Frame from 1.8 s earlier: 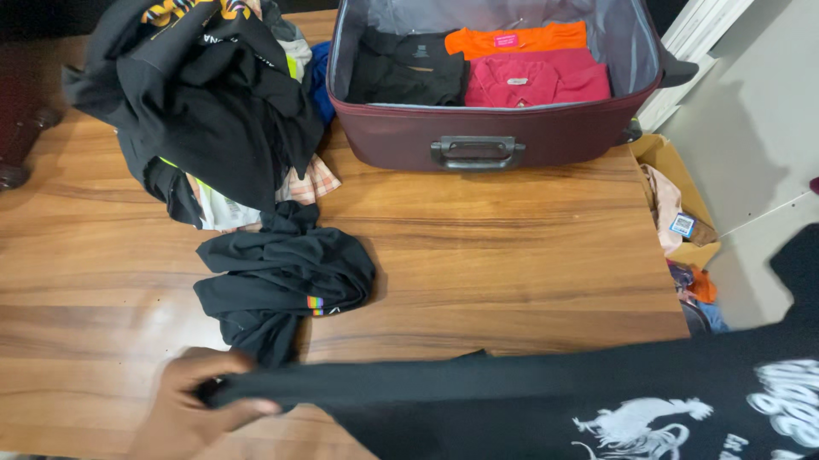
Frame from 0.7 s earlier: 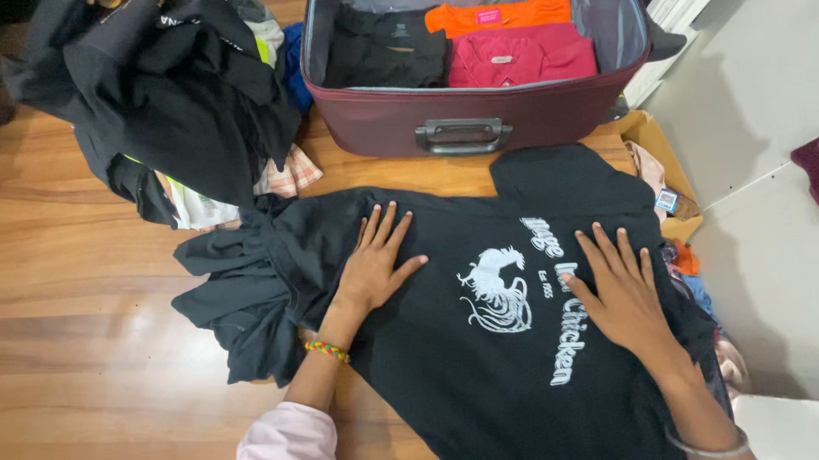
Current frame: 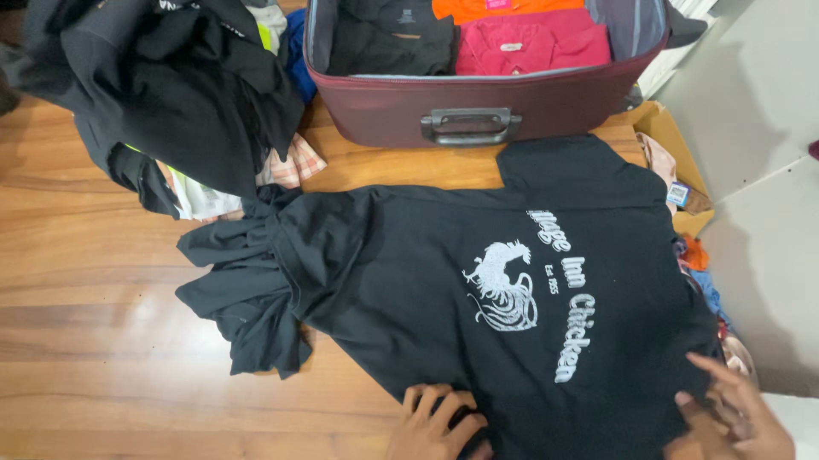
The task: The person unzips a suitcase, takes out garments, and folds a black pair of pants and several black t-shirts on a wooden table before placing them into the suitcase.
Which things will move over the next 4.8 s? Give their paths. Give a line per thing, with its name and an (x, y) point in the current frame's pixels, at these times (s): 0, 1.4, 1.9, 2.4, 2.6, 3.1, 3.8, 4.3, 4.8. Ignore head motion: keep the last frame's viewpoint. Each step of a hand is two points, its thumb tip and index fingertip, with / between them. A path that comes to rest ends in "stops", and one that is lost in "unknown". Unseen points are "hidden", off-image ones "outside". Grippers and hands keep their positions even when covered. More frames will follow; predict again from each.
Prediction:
black t-shirt with white rooster print: (493, 300) (497, 281) (495, 289) (496, 276) (496, 275) (505, 306) (507, 311) (505, 304) (511, 299)
left hand: (479, 446)/(475, 426) (491, 398)/(494, 375) (348, 364)/(353, 329) (385, 325)/(391, 311) (376, 313)/(377, 303) (362, 414)/(362, 370) (412, 300)/(398, 255) (333, 377)/(314, 367) (298, 412)/(287, 379)
right hand: (698, 389)/(722, 350) (549, 387)/(546, 357) (688, 362)/(679, 344) (565, 383)/(566, 363) (652, 375)/(639, 344) (673, 394)/(658, 362) (604, 302)/(622, 254) (710, 386)/(735, 353) (718, 411)/(759, 383)

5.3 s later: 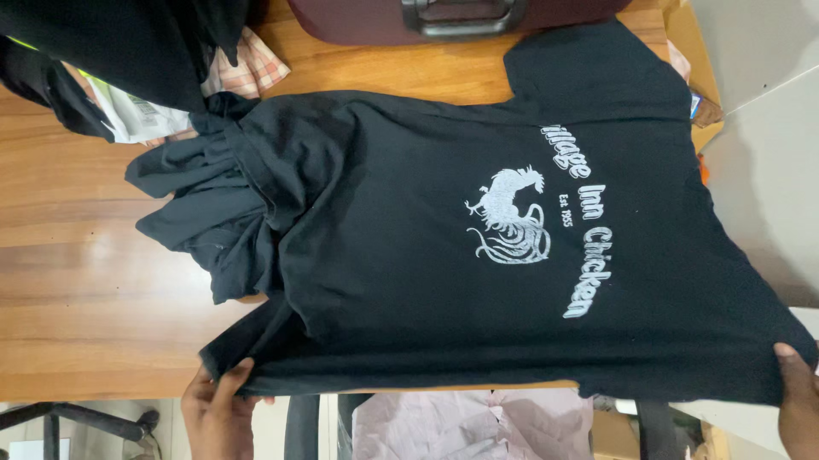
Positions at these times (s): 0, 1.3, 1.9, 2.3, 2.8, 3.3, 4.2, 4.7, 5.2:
black t-shirt with white rooster print: (493, 243) (495, 218) (484, 239) (479, 242) (483, 265) (478, 262) (488, 248) (462, 250) (466, 239)
left hand: (244, 362)/(249, 351) (307, 301)/(274, 290) (249, 326)/(235, 329) (239, 324)/(213, 337) (229, 340)/(196, 334) (348, 284)/(325, 242) (273, 184)/(260, 142) (237, 131)/(233, 116) (188, 157)/(184, 147)
right hand: (714, 331)/(749, 303) (716, 287)/(745, 269) (685, 330)/(716, 309) (677, 311)/(702, 265) (702, 334)/(713, 286) (696, 281)/(703, 276) (616, 130)/(619, 77) (629, 78)/(632, 55) (699, 147)/(697, 131)

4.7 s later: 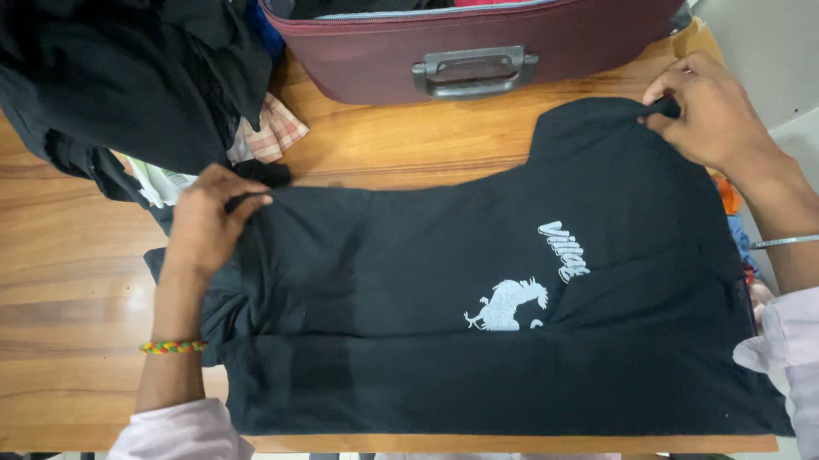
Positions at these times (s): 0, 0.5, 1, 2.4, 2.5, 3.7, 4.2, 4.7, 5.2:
black t-shirt with white rooster print: (486, 307) (489, 307) (496, 327) (497, 327) (500, 331) (505, 352) (566, 323) (558, 332) (541, 340)
left hand: (265, 201)/(261, 186) (220, 236)/(217, 228) (258, 358)/(270, 330) (265, 327)/(241, 326) (266, 336)/(233, 336) (260, 389)/(260, 389) (543, 370)/(521, 331) (460, 360)/(439, 303) (442, 344)/(430, 283)
right hand: (653, 124)/(655, 101) (736, 199)/(733, 185) (742, 359)/(740, 339) (636, 332)/(650, 282) (642, 338)/(656, 287) (616, 358)/(631, 304) (617, 349)/(618, 291) (610, 343)/(616, 331) (510, 273)/(504, 256)

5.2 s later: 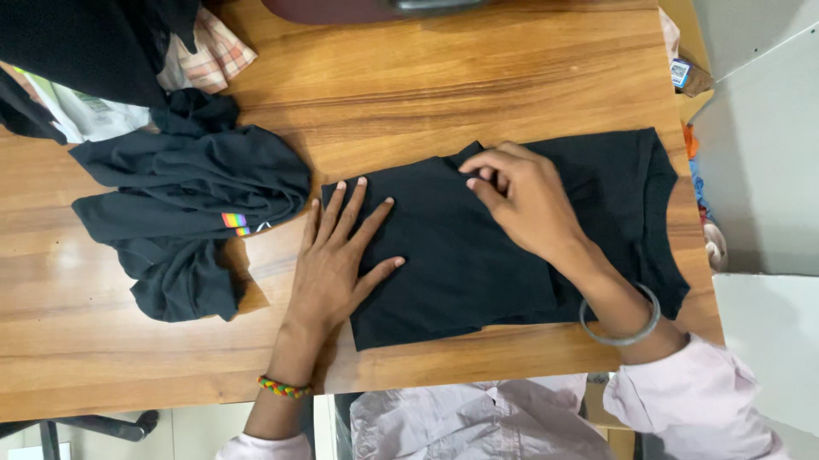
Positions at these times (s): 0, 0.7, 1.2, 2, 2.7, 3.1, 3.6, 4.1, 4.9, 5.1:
black t-shirt with white rooster print: (499, 249) (470, 234) (468, 225) (468, 249) (455, 240) (457, 235) (452, 211) (451, 202) (452, 215) (455, 212)
left hand: (402, 261)/(387, 199) (335, 214)/(314, 226) (527, 258)/(513, 224) (416, 261)/(375, 244) (383, 223)/(350, 179) (384, 221)/(350, 180) (388, 216)/(350, 182) (387, 210)/(351, 177) (413, 250)/(384, 202) (423, 246)/(399, 201)
right hand: (469, 185)/(463, 168) (504, 240)/(511, 216) (552, 221)/(561, 184) (491, 218)/(499, 143) (508, 240)/(531, 189) (506, 236)/(536, 191) (509, 231)/(535, 183) (506, 225)/(533, 181) (508, 231)/(538, 186) (506, 236)/(525, 192)

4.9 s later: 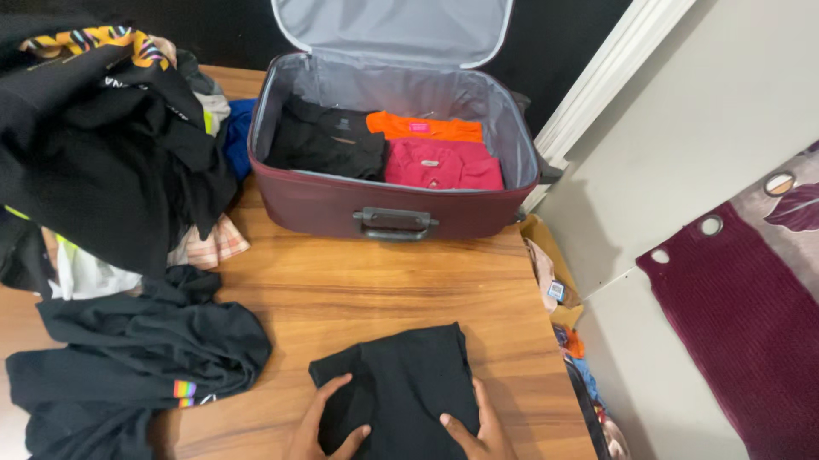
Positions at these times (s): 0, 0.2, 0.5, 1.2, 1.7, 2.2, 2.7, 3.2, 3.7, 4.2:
black t-shirt with white rooster print: (399, 399) (401, 396) (402, 397) (396, 415) (403, 396) (406, 383) (421, 318) (455, 118) (434, 155) (434, 168)
left hand: (362, 433)/(342, 381) (369, 430)/(352, 381) (361, 429)/(344, 386) (365, 432)/(346, 378) (368, 430)/(349, 383) (367, 421)/(354, 377) (367, 341)/(335, 274) (421, 122)/(404, 91) (434, 168)/(417, 170) (433, 215)/(422, 193)
right hand: (447, 417)/(471, 377) (446, 422)/(461, 381) (449, 420)/(464, 381) (441, 420)/(466, 382) (445, 419)/(463, 379) (442, 398)/(462, 359) (468, 321)/(492, 281) (496, 121)/(527, 94) (463, 161)/(462, 167) (458, 212)/(466, 197)

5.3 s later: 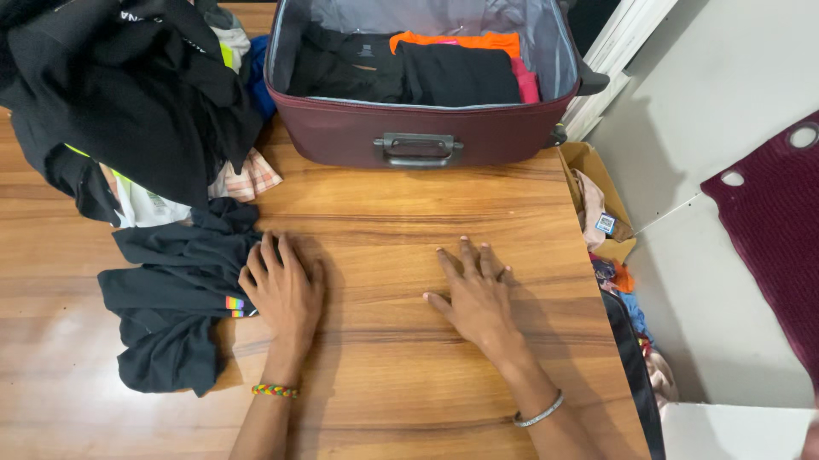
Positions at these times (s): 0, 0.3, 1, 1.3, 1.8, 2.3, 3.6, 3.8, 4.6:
black t-shirt with rainbow prism print: (186, 291) (210, 288) (345, 269) (369, 272) (381, 261) (379, 262) (369, 240) stops
left hand: (314, 261)/(281, 234) (308, 276)/(321, 260) (355, 283)/(320, 253) (340, 278)/(332, 257) (375, 293)/(361, 260) (359, 266)/(345, 250) (346, 209)/(340, 209) stops
right hand: (425, 296)/(442, 250) (424, 298)/(441, 252) (415, 305)/(412, 268) (462, 267)/(448, 263) (422, 311)/(419, 266) (420, 296)/(430, 252) (434, 218)/(431, 208) stops

